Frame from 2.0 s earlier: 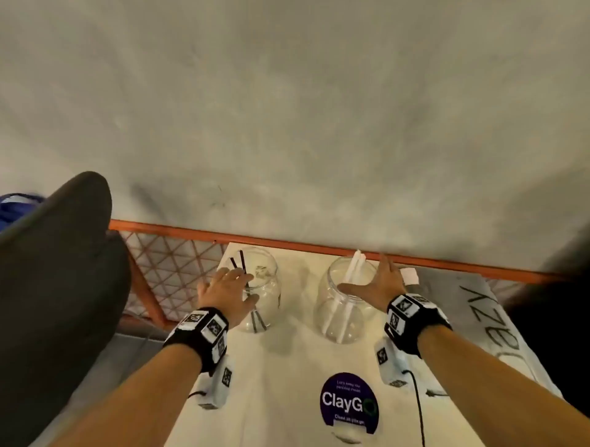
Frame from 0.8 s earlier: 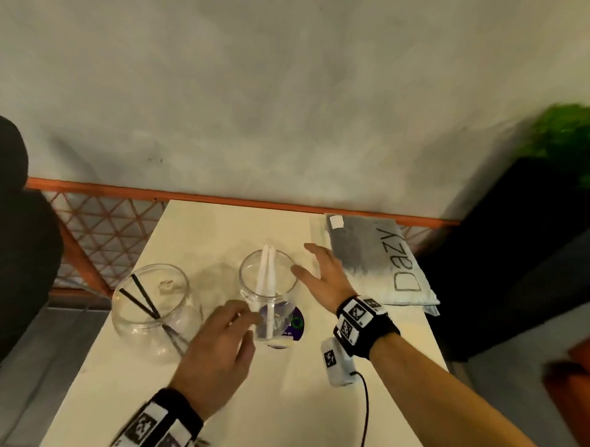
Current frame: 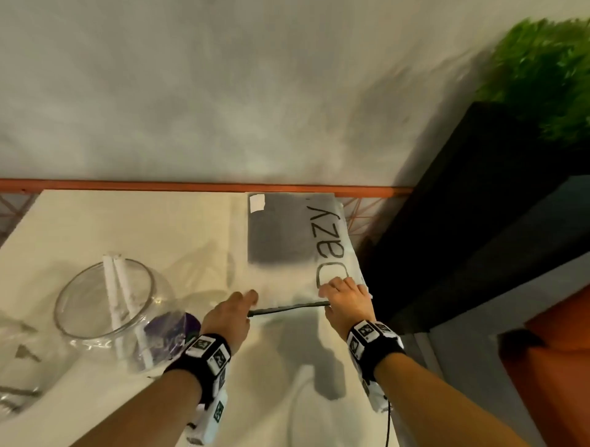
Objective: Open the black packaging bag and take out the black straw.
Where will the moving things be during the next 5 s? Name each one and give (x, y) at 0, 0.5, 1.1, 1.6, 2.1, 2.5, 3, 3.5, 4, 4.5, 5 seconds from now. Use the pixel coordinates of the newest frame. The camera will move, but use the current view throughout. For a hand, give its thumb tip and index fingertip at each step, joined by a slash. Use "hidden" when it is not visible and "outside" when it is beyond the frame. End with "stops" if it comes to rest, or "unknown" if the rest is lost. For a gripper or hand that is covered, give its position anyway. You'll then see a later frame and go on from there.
frosted Dazy zip bag of black straws: (297, 251) (297, 236) (233, 355) outside outside outside (77, 441) outside outside outside outside
left hand: (248, 317)/(256, 303) (256, 268)/(254, 267) (54, 232)/(65, 240) outside outside outside outside outside/(40, 400) outside/(60, 417) outside/(87, 371) outside/(105, 386)
right hand: (330, 303)/(319, 290) (348, 268)/(344, 264) (325, 209)/(315, 208) (111, 393)/(120, 372) outside (147, 355)/(154, 352) (258, 310)/(253, 310) (230, 382)/(153, 436) (170, 441)/(165, 438) (193, 421)/(161, 396) (180, 437)/(146, 366)

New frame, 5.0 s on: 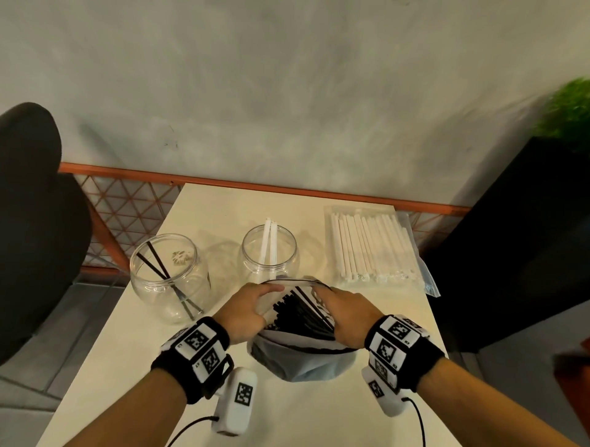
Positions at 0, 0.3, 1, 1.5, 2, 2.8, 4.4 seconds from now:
frosted Dazy zip bag of black straws: (299, 332) (300, 332) (299, 353) (303, 348) (304, 343) (306, 325) (307, 325)
left hand: (260, 323)/(286, 289) (269, 326)/(289, 289) (273, 341)/(285, 306) (276, 325)/(296, 305) (284, 319)/(291, 294) (296, 336)/(287, 278) (284, 338)/(281, 326)
right hand: (330, 326)/(306, 283) (333, 320)/(304, 277) (329, 368)/(299, 311) (315, 375)/(309, 299) (310, 348)/(306, 295) (321, 345)/(317, 276) (304, 339)/(324, 282)

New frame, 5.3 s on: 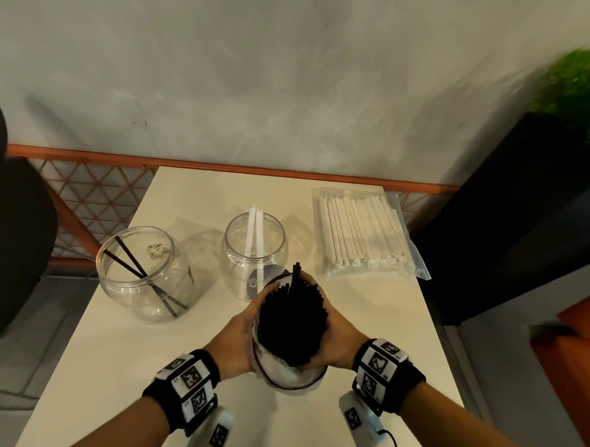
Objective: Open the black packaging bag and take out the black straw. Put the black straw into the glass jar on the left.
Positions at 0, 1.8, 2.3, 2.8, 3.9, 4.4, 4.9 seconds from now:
frosted Dazy zip bag of black straws: (290, 332) (188, 347) (183, 348) (173, 349) (148, 352) (141, 351) (162, 348)
bunch of black straws: hidden (255, 313) (246, 306) (238, 292) (125, 193) (132, 258) (132, 258)
left hand: (282, 293)/(299, 297) (170, 357)/(174, 340) (165, 367)/(156, 350) (155, 373)/(150, 351) (117, 368)/(116, 354) (119, 365)/(114, 354) (135, 362)/(133, 343)
right hand: (291, 362)/(292, 278) (230, 329)/(223, 319) (214, 322)/(216, 313) (202, 303)/(202, 297) (49, 166)/(66, 162) (127, 222)/(113, 211) (199, 343)/(197, 302)

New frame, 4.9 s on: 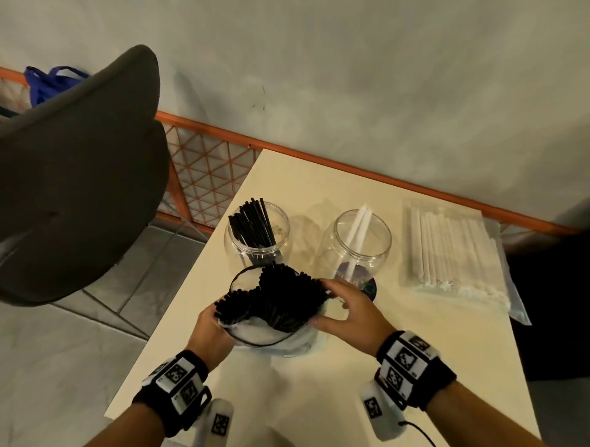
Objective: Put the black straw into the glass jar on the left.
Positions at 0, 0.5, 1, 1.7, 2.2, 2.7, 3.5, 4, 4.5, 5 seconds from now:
frosted Dazy zip bag of black straws: (273, 313) (275, 315) (267, 311) stops
bunch of black straws: hidden (320, 300) (316, 291) (317, 279) (333, 216) (276, 152) (243, 222) (248, 222) (249, 224) hidden
left hand: (251, 318)/(250, 302) (242, 323)/(246, 305) (246, 313)/(243, 297) (243, 316)/(246, 302) (235, 321)/(237, 303) (234, 313)/(242, 301) (231, 315)/(235, 303) (230, 315)/(237, 305) (230, 312)/(237, 302) (234, 316)/(236, 304)
right hand: (309, 319)/(309, 282) (310, 319)/(311, 300) (300, 300)/(299, 288) (299, 279)/(296, 276) (327, 187)/(324, 187) (265, 129)/(268, 124) (252, 250)/(242, 237) (252, 213)/(249, 210) (302, 265)/(291, 238) (281, 313)/(285, 287)

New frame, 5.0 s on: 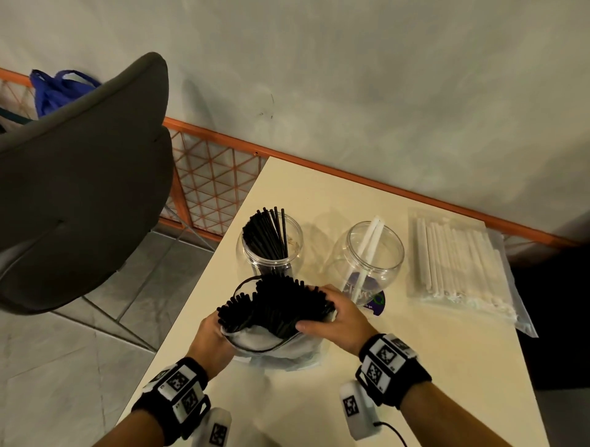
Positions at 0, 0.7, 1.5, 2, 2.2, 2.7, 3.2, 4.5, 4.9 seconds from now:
bunch of black straws: (315, 305) (326, 301) (334, 281) (355, 184) (305, 170) (266, 232) (266, 232) hidden hidden
left hand: (247, 329)/(251, 316) (249, 329)/(250, 315) (248, 328)/(251, 318) (236, 337)/(243, 318) (244, 331)/(248, 319) (243, 330)/(249, 319) (246, 331)/(253, 315) (239, 331)/(247, 325) (244, 337)/(254, 317)
right hand: (297, 327)/(301, 299) (307, 309)/(310, 302) (315, 280)/(311, 275) (345, 153)/(355, 150) (294, 143)/(303, 139) (262, 196)/(270, 176) (253, 204)/(241, 184) (286, 326)/(292, 301) (298, 317)/(296, 301)

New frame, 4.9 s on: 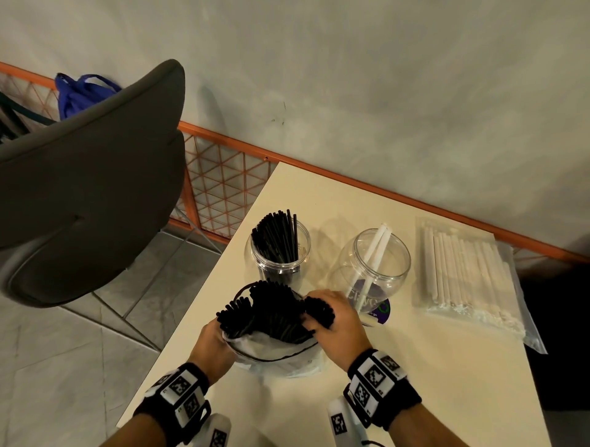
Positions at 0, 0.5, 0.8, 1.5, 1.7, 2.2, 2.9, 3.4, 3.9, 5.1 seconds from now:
bunch of black straws: (318, 312) (326, 308) (333, 293) (322, 187) (284, 213) (276, 233) hidden hidden hidden hidden
right hand: (303, 320)/(301, 304) (303, 307)/(307, 295) (309, 292)/(312, 291) (297, 163)/(316, 165) (263, 212)/(275, 200) (262, 202)/(256, 177) (274, 224)/(268, 201) (273, 213)/(273, 212) (282, 208)/(275, 195) (288, 325)/(295, 313)

